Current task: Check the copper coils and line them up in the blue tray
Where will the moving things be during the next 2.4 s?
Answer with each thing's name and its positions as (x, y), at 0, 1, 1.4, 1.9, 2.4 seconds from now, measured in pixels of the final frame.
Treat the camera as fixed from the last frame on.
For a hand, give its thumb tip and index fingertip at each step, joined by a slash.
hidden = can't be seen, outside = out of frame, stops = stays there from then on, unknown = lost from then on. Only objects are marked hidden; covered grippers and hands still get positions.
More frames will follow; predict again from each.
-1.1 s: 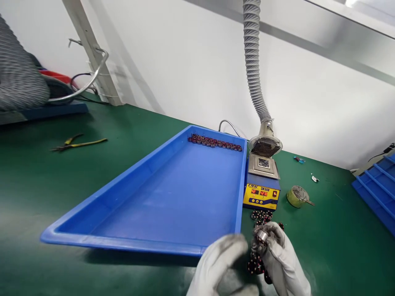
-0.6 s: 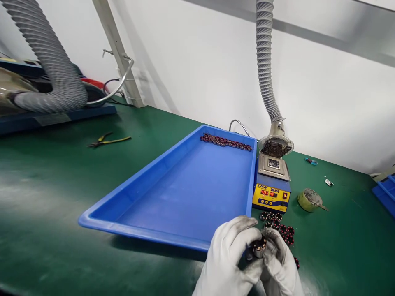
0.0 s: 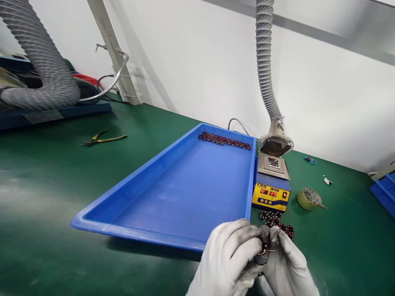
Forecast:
copper-wound ring coil: (261, 256) (255, 244) (259, 244) (267, 244) (263, 245)
left hand: (262, 263)/(260, 246) (249, 232)/(255, 234) (255, 231)/(259, 231) (264, 250)/(270, 244) (264, 259)/(268, 238)
right hand: (279, 239)/(272, 238) (264, 243)/(258, 231) (266, 242)/(260, 230) (271, 244)/(261, 234) (270, 241)/(261, 233)

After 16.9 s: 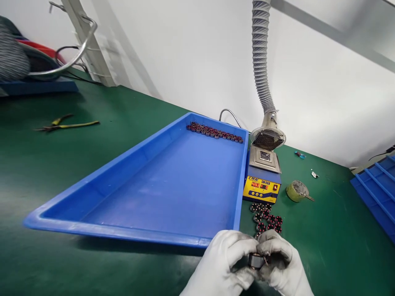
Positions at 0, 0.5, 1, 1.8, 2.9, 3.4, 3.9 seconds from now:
copper-wound ring coil: (257, 261) (258, 249) (261, 244) hidden (259, 246) (262, 250) (261, 252)
left hand: (244, 265)/(261, 250) (253, 248)/(261, 239) (244, 232)/(252, 233) (253, 240)/(262, 241) (266, 257)/(269, 246) (252, 255)/(261, 254) (253, 253)/(261, 244)
right hand: (255, 274)/(259, 257) (265, 245)/(264, 230) (268, 246)/(259, 234) (265, 251)/(261, 235) (269, 250)/(257, 239) (265, 251)/(260, 236) (266, 254)/(258, 235)

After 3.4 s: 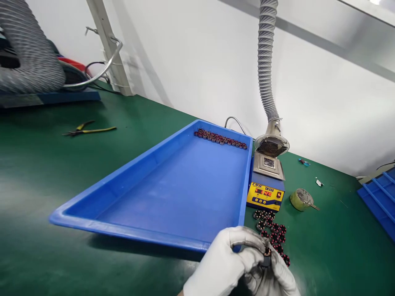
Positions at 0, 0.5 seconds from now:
left hand: (256, 262)/(265, 261) (257, 259)/(265, 251)

